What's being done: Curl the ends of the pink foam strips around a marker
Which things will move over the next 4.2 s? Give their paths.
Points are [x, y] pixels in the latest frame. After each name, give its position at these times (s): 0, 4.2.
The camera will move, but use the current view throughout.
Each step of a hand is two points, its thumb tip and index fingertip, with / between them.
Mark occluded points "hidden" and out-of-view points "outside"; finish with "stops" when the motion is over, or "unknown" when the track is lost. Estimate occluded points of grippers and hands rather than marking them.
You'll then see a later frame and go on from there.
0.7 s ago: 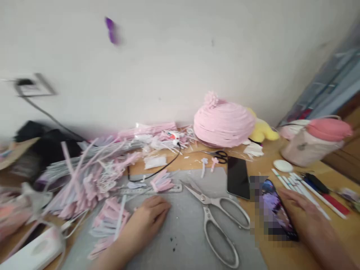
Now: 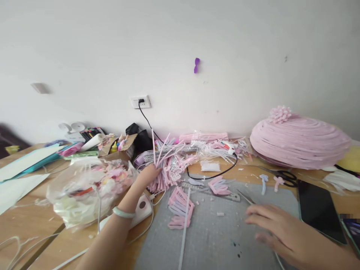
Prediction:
left hand: [161, 167]/[158, 169] [107, 200]/[109, 213]
right hand: [254, 232]/[243, 224] [155, 173]/[152, 172]

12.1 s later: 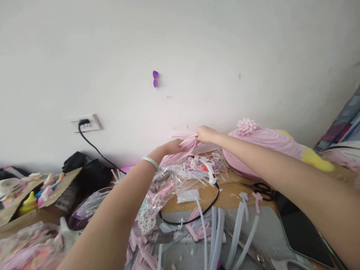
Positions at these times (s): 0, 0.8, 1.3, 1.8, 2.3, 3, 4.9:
large bundle of pink strips: [177, 152] [161, 139] [143, 141] [126, 149] [135, 163] [125, 166] outside
few loose pink strips: [191, 136] [181, 117] [188, 127] [179, 128] [175, 121] [191, 134] [44, 177]
white hot glue gun: [207, 168] [207, 168] [207, 168] [207, 168] [207, 168] [207, 168] [18, 193]
left hand: [187, 150]/[189, 144] [170, 139]/[166, 124] [157, 126]/[159, 127] [139, 130]/[137, 135] [140, 139]/[151, 143] [129, 142]/[133, 145] outside
right hand: [199, 140]/[198, 140] [192, 124]/[191, 125] [171, 127]/[175, 129] [189, 135]/[188, 135] [179, 133]/[180, 138] [197, 141]/[196, 142] [50, 191]/[55, 189]

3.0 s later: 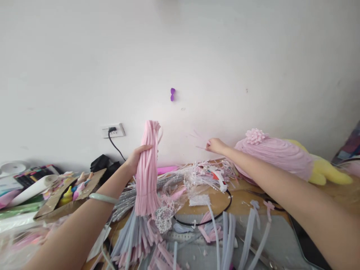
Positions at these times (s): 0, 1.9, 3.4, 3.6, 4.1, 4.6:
large bundle of pink strips: [148, 168] outside [168, 260] [177, 256] [179, 255] outside
few loose pink strips: [202, 143] [85, 175] [186, 199] [191, 198] [190, 200] [193, 203]
white hot glue gun: [218, 178] [71, 186] [72, 201] stops
left hand: [152, 148]/[154, 151] outside [165, 210]/[171, 205] [176, 209]/[180, 201] [180, 216]/[186, 207] [177, 220]/[180, 206]
right hand: [207, 149]/[207, 150] [89, 187]/[92, 185] [172, 203]/[170, 210] [171, 207]/[176, 207] [171, 210]/[175, 210] [172, 222]/[170, 208]

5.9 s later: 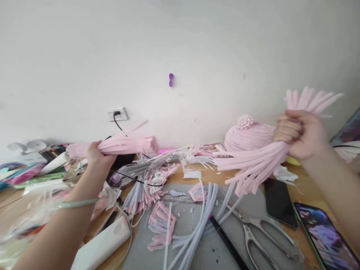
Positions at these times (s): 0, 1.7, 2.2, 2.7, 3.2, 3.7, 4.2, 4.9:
large bundle of pink strips: [115, 146] [170, 148] stops
handful of pink strips: [276, 150] [141, 227] [142, 224] [253, 230] outside [274, 268] [256, 255] [214, 239]
bunch of pale lavender strips: [200, 227] [200, 227] [200, 227] [200, 227] [197, 226] [175, 221] [183, 230] [188, 217]
small bunch of pale lavender strips: hidden [129, 196] [161, 196] [200, 196] hidden hidden hidden hidden
left hand: [106, 139]/[112, 135] [129, 188]/[126, 189] unknown
right hand: [280, 116]/[295, 126] [136, 186]/[135, 188] [137, 179]/[136, 181] [235, 158]/[233, 155] [226, 245]/[223, 241] [237, 225]/[231, 225] [221, 205]/[232, 215] [213, 205]/[213, 205]

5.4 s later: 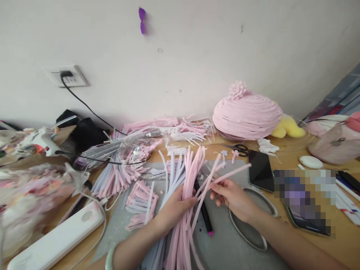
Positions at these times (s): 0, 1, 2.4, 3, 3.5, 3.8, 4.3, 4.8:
black marker with magenta ends: [205, 213] hidden [222, 192] [203, 204] [212, 231] [204, 192] [210, 192] [225, 197]
handful of pink strips: [184, 210] [190, 215] stops
single pink strip: [225, 177] [210, 226] [188, 192] [190, 191] [206, 203] [200, 201] [193, 199] [197, 204]
left hand: [197, 197]/[195, 193] [199, 191]/[201, 197] [192, 197]/[196, 192] [191, 190]/[198, 191] [202, 202]/[204, 203] [197, 197]/[196, 189] [197, 200]/[195, 194] [196, 193]/[197, 204]
right hand: [208, 184]/[210, 187] [196, 212]/[198, 217] [225, 201]/[223, 198] [197, 209]/[192, 208] [205, 203]/[200, 206] [204, 213]/[192, 199] [197, 209]/[195, 218] [200, 214]/[200, 210]

